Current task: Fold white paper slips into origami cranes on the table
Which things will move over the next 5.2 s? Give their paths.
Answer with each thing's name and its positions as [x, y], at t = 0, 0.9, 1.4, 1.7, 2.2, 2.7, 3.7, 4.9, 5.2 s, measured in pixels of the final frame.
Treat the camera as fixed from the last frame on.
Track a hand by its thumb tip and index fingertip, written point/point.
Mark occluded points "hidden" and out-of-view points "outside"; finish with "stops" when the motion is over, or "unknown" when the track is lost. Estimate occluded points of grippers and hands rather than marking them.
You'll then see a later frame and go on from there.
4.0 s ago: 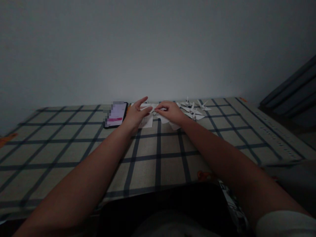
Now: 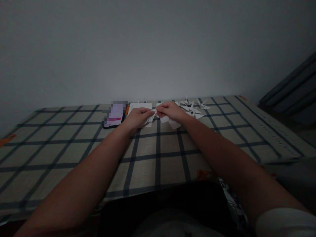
partly folded white paper crane: [154, 115] [154, 115] [154, 116] [154, 115] [153, 111] [154, 112] [154, 111] [151, 109] [151, 111]
left hand: [156, 112]/[156, 115] [156, 114]/[155, 116] [156, 115]/[155, 118] [157, 115]/[156, 117] [155, 112]/[154, 116] [156, 114]/[152, 118] [154, 111]/[152, 115] [140, 95]/[149, 104] [148, 103]/[154, 107]
right hand: [156, 108]/[156, 112] [156, 113]/[157, 115] [158, 112]/[161, 117] [157, 114]/[158, 115] [157, 108]/[158, 109] [156, 108]/[158, 111] [155, 111]/[159, 115] [155, 109]/[155, 109] [158, 109]/[156, 110]

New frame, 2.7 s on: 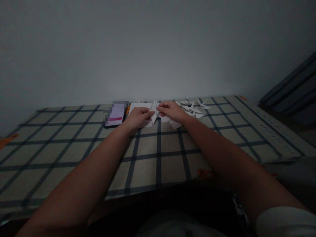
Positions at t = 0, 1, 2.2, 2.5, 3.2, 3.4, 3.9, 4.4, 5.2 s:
left hand: [156, 113]/[153, 118] [154, 111]/[152, 114] [141, 95]/[149, 104] [148, 103]/[155, 107] [152, 109]/[153, 108] [153, 109]/[156, 109] [153, 111]/[155, 104] [154, 110]/[156, 108] [156, 113]/[151, 100]
right hand: [156, 108]/[158, 111] [155, 111]/[159, 115] [155, 109]/[156, 109] [158, 109]/[156, 109] [154, 117]/[154, 112] [154, 118]/[153, 112] [154, 120]/[153, 113] [154, 113]/[156, 112] [156, 109]/[159, 112]

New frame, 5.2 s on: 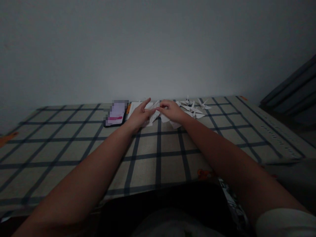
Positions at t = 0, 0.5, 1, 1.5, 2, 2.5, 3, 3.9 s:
partly folded white paper crane: [155, 114] [155, 111] [151, 106] [152, 114] [154, 110] stops
left hand: [157, 112]/[152, 100] [157, 109]/[155, 108] [153, 107]/[152, 108] [156, 111]/[155, 112] [155, 109]/[154, 111] [156, 110]/[155, 112] [157, 111]/[157, 113] [157, 113]/[153, 118]
right hand: [157, 109]/[160, 111] [157, 106]/[162, 111] [157, 105]/[158, 101] [154, 115]/[153, 113] [156, 109]/[156, 109] [156, 108]/[157, 110] [156, 109]/[158, 109] [158, 109]/[158, 101]

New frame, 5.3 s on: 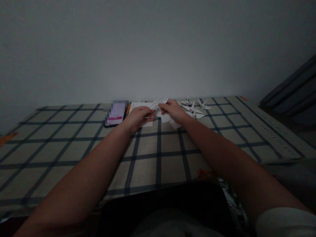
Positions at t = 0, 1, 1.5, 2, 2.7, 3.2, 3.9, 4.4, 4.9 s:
partly folded white paper crane: [157, 105] [155, 102] [155, 102] [154, 106] [154, 110] [152, 110] [152, 112] [152, 112] [155, 113]
left hand: [156, 111]/[153, 113] [151, 103]/[150, 107] [148, 102]/[148, 106] [154, 106]/[150, 109] [154, 105]/[154, 108] [153, 116]/[154, 113] [154, 112]/[153, 111] [153, 111]/[154, 111] [158, 113]/[158, 114]
right hand: [157, 105]/[160, 108] [159, 104]/[162, 105] [157, 106]/[161, 108] [155, 108]/[158, 112] [155, 106]/[160, 110] [155, 111]/[152, 109] [157, 113]/[155, 112] stops

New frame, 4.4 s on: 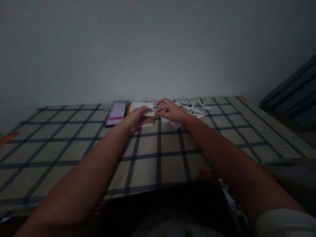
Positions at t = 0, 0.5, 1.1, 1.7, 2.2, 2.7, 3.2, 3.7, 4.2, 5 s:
left hand: [153, 111]/[154, 111] [158, 113]/[158, 114] [158, 114]/[157, 113] [158, 113]/[158, 112] [159, 113]/[156, 114] [157, 114]/[155, 115] [158, 112]/[155, 116] [159, 113]/[156, 117] [157, 112]/[155, 114] [157, 111]/[155, 113]
right hand: [157, 115]/[156, 114] [157, 113]/[157, 113] [157, 111]/[158, 110] [158, 111]/[158, 111] [157, 112]/[158, 111] [158, 110]/[160, 106] [157, 111]/[158, 107] [157, 111]/[158, 108] [158, 110]/[159, 110] [157, 110]/[159, 112]

